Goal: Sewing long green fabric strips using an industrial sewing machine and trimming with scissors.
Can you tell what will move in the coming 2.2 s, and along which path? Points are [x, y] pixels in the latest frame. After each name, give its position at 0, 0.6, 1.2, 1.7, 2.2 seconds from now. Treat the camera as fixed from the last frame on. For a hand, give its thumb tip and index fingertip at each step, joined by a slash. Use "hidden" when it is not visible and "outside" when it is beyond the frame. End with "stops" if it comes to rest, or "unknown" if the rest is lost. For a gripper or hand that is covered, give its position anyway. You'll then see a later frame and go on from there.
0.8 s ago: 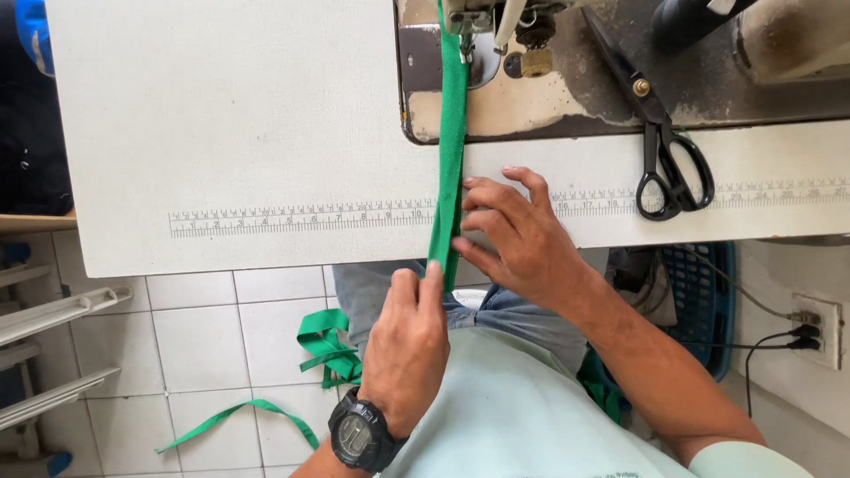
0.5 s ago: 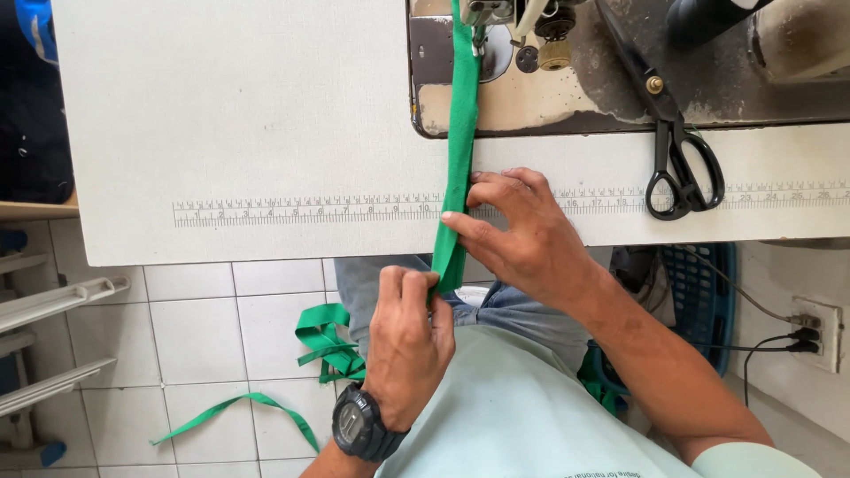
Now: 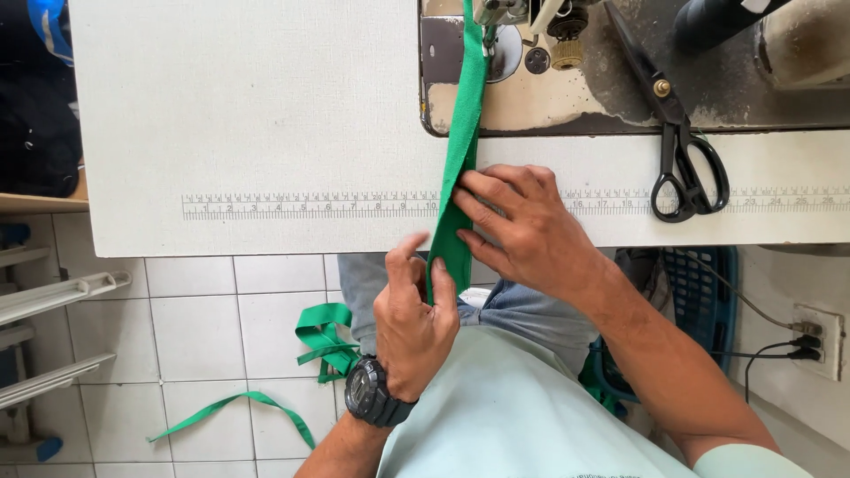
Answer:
long green fabric strip: [462, 149] [463, 143] [477, 147] stops
left hand: [435, 264]/[428, 239] [457, 265]/[450, 233] [464, 273]/[469, 244] [484, 90]/[482, 49] [488, 88]/[482, 45]
right hand: [459, 231]/[448, 195] [464, 223]/[462, 206] [474, 230]/[485, 208] [489, 225]/[491, 199] [489, 225]/[492, 197]

